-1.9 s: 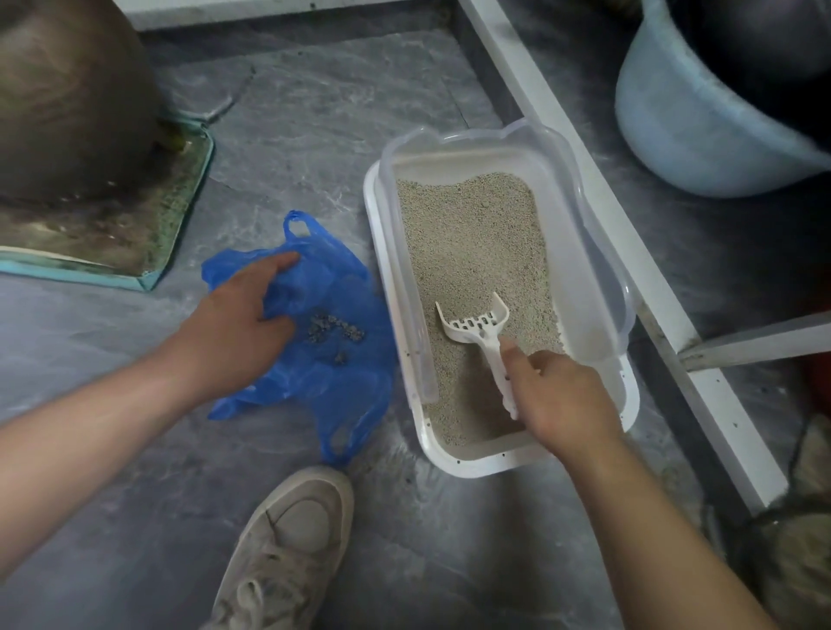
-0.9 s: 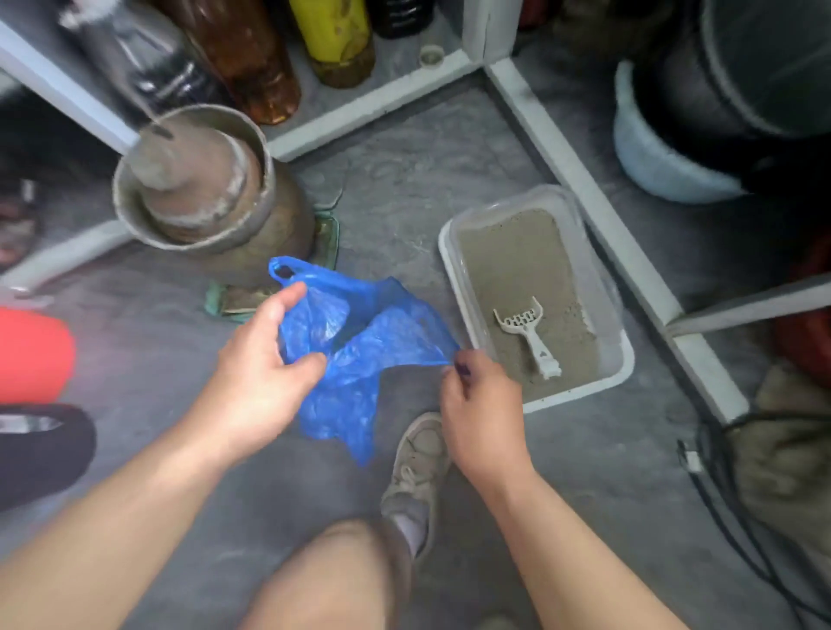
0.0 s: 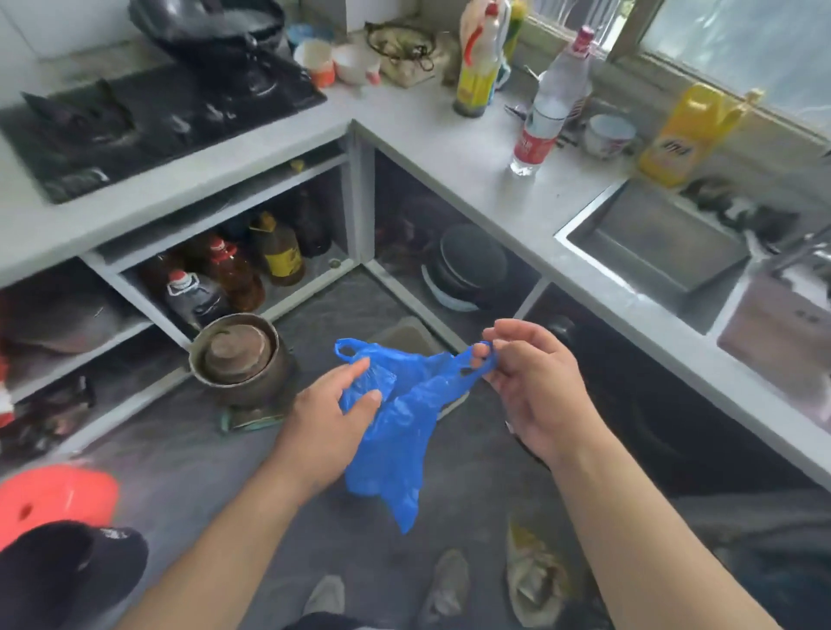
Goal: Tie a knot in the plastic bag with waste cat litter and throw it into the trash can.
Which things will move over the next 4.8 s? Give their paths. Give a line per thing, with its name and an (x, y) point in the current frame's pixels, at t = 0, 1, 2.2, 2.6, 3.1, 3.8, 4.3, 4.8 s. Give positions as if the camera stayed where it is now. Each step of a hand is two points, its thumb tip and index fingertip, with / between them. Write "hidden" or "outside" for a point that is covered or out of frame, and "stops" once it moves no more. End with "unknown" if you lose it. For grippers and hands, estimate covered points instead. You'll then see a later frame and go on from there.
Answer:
blue plastic bag: (400, 416) (330, 488) (486, 563) (489, 589) (493, 576) outside outside outside
left hand: (375, 392)/(366, 356) (378, 373)/(374, 386) (385, 452)/(402, 449) (408, 443)/(418, 444) (418, 431)/(444, 441) outside/(654, 578) outside/(595, 623) (447, 498)/(445, 540)
right hand: (493, 348)/(495, 328) (374, 438)/(374, 443) (666, 614)/(640, 590) (669, 615)/(651, 592) (736, 624)/(722, 600) (696, 616)/(674, 598) outside/(618, 560) outside/(518, 626)

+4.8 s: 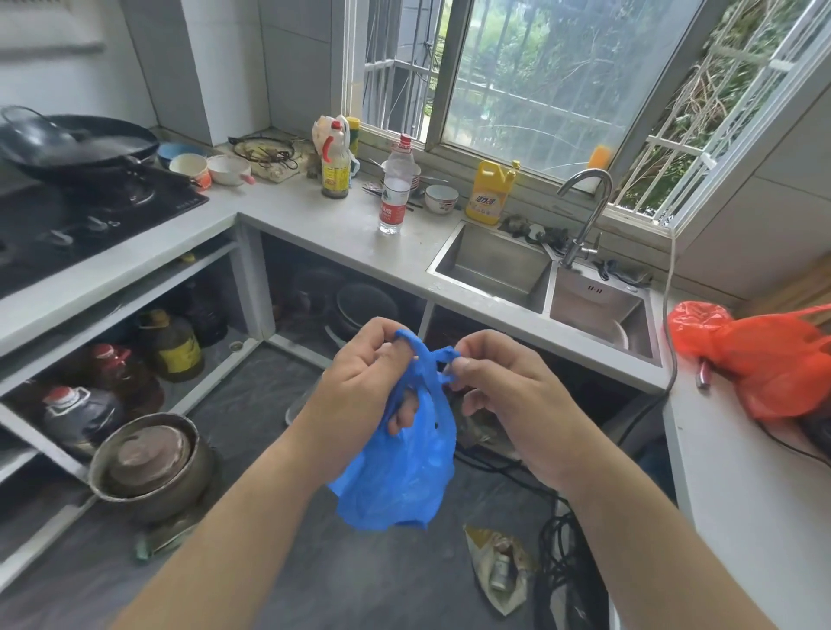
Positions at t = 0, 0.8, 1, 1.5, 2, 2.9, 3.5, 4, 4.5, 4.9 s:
blue plastic bag: (403, 455) (399, 482) (449, 475) (536, 424) (513, 414) (408, 415) (390, 425) (420, 418) (437, 488) (296, 548)
left hand: (407, 338)/(412, 360) (400, 375)/(403, 363) (440, 388)/(435, 360) (496, 371)/(512, 347) (503, 361)/(506, 347) (332, 409)/(336, 401) (273, 446)/(281, 432) (386, 386)/(382, 387) (412, 432)/(387, 421) (348, 525)/(296, 475)
right hand: (458, 368)/(449, 373) (406, 407)/(423, 404) (438, 405)/(457, 380) (520, 358)/(496, 377) (501, 355)/(491, 350) (468, 406)/(460, 405) (470, 420)/(462, 415) (447, 394)/(438, 380) (403, 434)/(391, 422) (282, 490)/(264, 478)

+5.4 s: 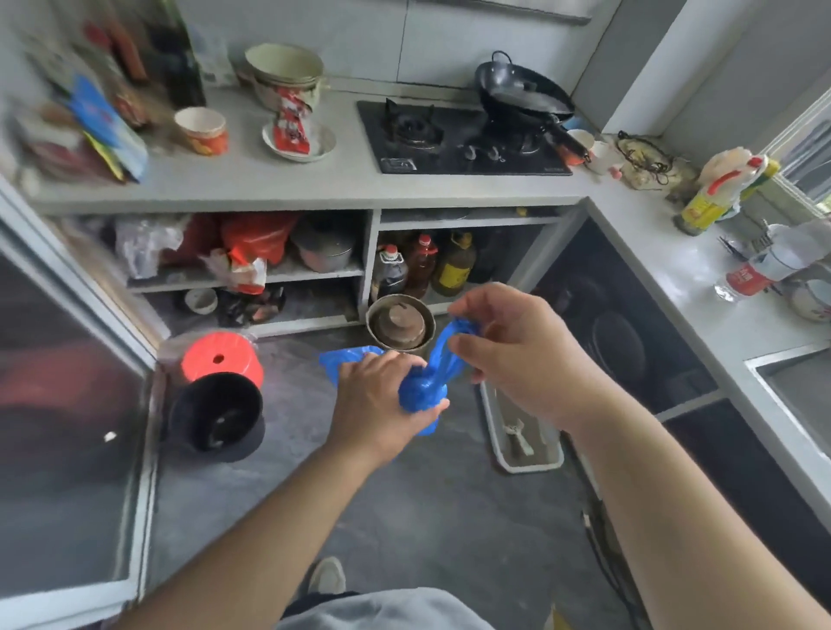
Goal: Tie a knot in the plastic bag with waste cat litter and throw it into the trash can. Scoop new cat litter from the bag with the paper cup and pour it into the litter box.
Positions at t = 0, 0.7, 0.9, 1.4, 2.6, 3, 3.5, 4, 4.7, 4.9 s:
blue plastic bag: (418, 383) (280, 345) (250, 346) (200, 367) (209, 430) stops
left hand: (442, 405)/(423, 378) (257, 356)/(258, 358) (218, 356)/(229, 353) (192, 378)/(164, 356) (206, 430)/(201, 428) (204, 430)/(209, 428) (185, 380)/(179, 382) (220, 372)/(230, 362) (430, 627)/(442, 595) outside
right hand: (457, 338)/(453, 319) (341, 245)/(325, 246) (309, 227)/(292, 230) (182, 269)/(164, 270) (220, 419)/(219, 422) (228, 418)/(223, 424) (222, 365)/(221, 369) (271, 383)/(278, 378) outside outside

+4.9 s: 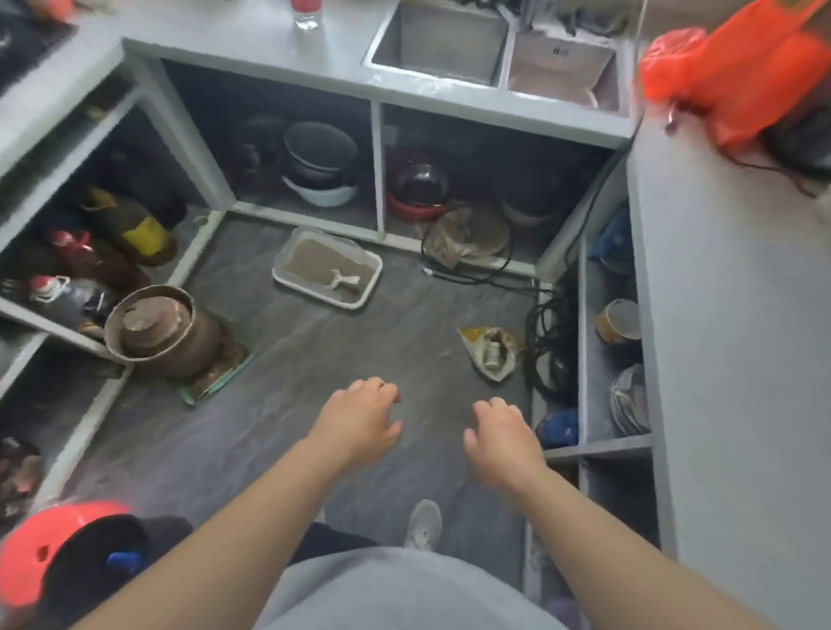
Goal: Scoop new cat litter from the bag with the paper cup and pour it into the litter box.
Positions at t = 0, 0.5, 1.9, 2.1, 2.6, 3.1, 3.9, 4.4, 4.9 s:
left hand: (402, 416)/(398, 394) (449, 339)/(448, 327) (479, 301)/(484, 302) (481, 313)/(481, 313) (488, 339)/(475, 332) (486, 341)/(477, 337) (487, 333)/(476, 333) (489, 320)/(481, 320) (490, 322)/(478, 323)
right hand: (472, 424)/(478, 422) (518, 369)/(519, 366) (508, 325)/(511, 324) (505, 335)/(506, 335) (488, 349)/(495, 343) (489, 347)/(498, 336) (490, 351)/(498, 340) (488, 343)/(499, 329) (486, 346)/(503, 333)

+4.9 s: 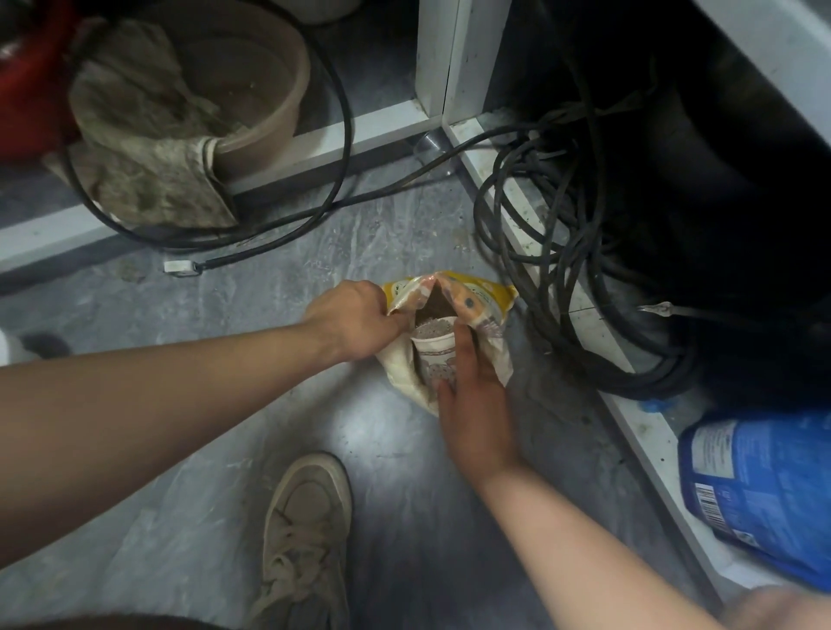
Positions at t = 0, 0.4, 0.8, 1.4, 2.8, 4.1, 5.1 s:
white paper cup: (436, 348) (438, 359) (457, 357) (456, 352) hidden outside outside
left hand: (409, 308)/(377, 329) (409, 313)/(377, 329) (435, 319)/(414, 294) (457, 380)/(444, 310) unknown
right hand: (440, 379)/(461, 317) (437, 391)/(463, 328) (449, 391)/(497, 332) (446, 390)/(489, 337) unknown

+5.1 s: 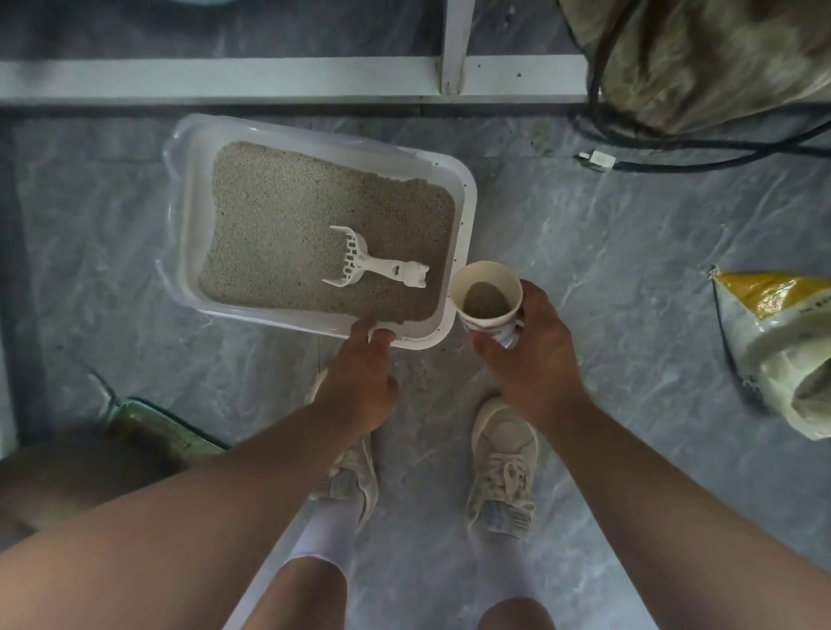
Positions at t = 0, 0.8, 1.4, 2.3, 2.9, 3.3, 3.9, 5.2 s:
white litter shovel: (374, 264) (374, 264) (378, 218) (319, 243) (322, 242) (326, 241) (331, 242) (333, 239)
white paper cup: (487, 303) (503, 269) (491, 260) (418, 271) (409, 274) (435, 286) (447, 299) (451, 174)
white plastic litter box: (318, 234) (323, 211) stops
left hand: (385, 376)/(390, 332) (414, 297)/(413, 268) (406, 274)/(419, 243) (302, 268)/(298, 240) (311, 267)/(308, 238) (319, 267)/(316, 239) (328, 267)/(325, 239) (329, 257)/(323, 226)
right hand: (469, 332)/(495, 288) (484, 298)/(512, 258) (472, 288)/(502, 247) (409, 296)/(432, 262) (394, 296)/(424, 256) (424, 309)/(451, 278) (435, 321)/(467, 287) (433, 201)/(468, 162)

